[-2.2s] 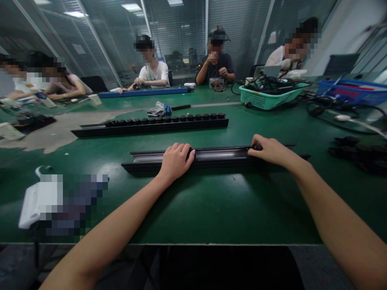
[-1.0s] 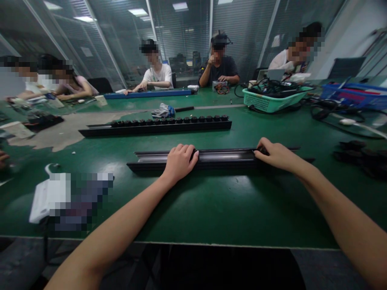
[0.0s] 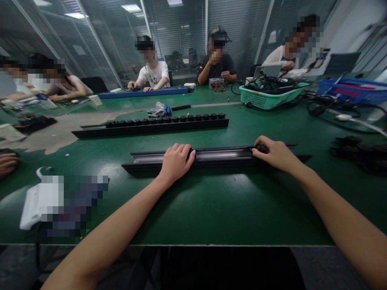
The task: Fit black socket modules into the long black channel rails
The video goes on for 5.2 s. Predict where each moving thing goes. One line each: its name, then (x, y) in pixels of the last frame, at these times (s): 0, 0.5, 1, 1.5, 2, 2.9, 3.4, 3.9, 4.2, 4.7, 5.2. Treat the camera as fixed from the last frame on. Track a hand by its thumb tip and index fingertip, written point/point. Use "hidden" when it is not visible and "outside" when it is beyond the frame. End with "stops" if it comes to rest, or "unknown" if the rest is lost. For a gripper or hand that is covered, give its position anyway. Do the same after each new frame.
black socket module: (261, 148) (262, 149) (265, 149) (266, 149) (266, 149) (269, 149) (271, 148) stops
right hand: (252, 151)/(255, 148) (253, 151)/(256, 148) (256, 150)/(259, 148) (256, 151)/(260, 148) (257, 150)/(261, 148) (259, 150)/(264, 148) (261, 150)/(265, 147) (261, 150)/(266, 148) stops

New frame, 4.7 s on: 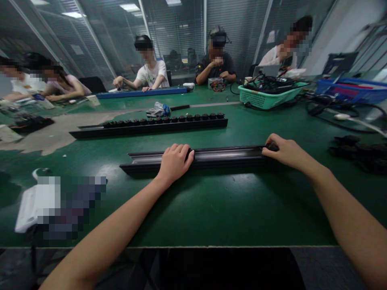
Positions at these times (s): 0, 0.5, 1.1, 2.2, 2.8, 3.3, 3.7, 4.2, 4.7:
black socket module: (272, 147) (273, 147) (274, 147) (279, 147) (279, 147) (283, 146) (287, 146) (288, 146) hidden
right hand: (262, 150)/(267, 147) (263, 150)/(269, 147) (263, 150)/(269, 147) (268, 149)/(274, 146) (269, 150)/(275, 146) (271, 149)/(278, 146) (274, 149)/(281, 146) (276, 149)/(284, 146) unknown

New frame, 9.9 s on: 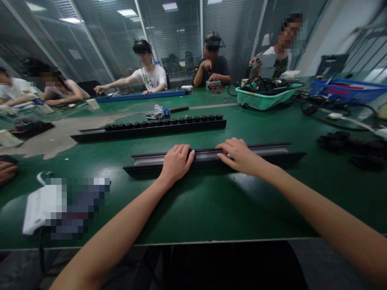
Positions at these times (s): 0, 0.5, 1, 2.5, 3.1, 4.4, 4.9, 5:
black socket module: (190, 153) (188, 153) (191, 153) (198, 152) (199, 152) (202, 152) stops
left hand: (194, 153)/(192, 151) (180, 146)/(179, 149) (180, 148)/(178, 155) stops
right hand: (220, 155)/(217, 151) (184, 158)/(189, 152) (188, 157)/(189, 152) (194, 157)/(195, 152) (195, 156)/(196, 153) (197, 156)/(198, 152) stops

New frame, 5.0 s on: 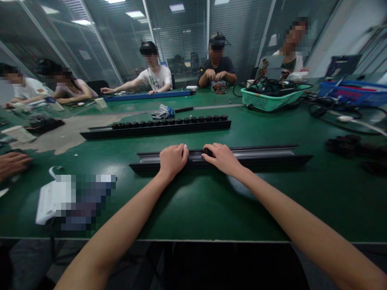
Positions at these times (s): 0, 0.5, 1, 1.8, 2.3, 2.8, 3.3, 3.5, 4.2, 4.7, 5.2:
black socket module: (208, 152) (210, 151) (212, 151) (213, 151) (216, 151) (218, 150) (219, 151) (219, 151) (221, 150) stops
right hand: (202, 155)/(203, 152) (204, 154)/(205, 152) (206, 155)/(207, 152) (209, 154)/(209, 151) (211, 154)/(212, 152) (213, 154)/(213, 151) (214, 154)/(214, 152) (214, 154)/(214, 151) (217, 153)/(217, 151) stops

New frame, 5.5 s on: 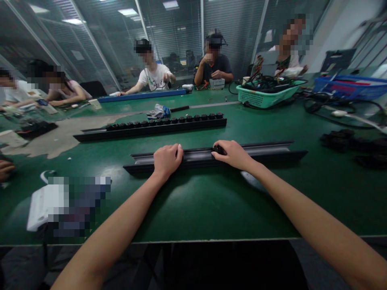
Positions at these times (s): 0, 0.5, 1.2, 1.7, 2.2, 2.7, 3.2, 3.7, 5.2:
black socket module: (218, 150) (218, 150) (220, 149) (222, 149) (223, 148) (224, 148) (225, 148) (227, 148) (231, 148)
right hand: (212, 153)/(213, 150) (211, 151)/(214, 150) (214, 150)/(216, 150) (215, 151)/(218, 150) (216, 151)/(218, 150) (217, 151)/(220, 149) (219, 151)/(221, 149) (221, 151)/(223, 149) (224, 151)/(226, 149)

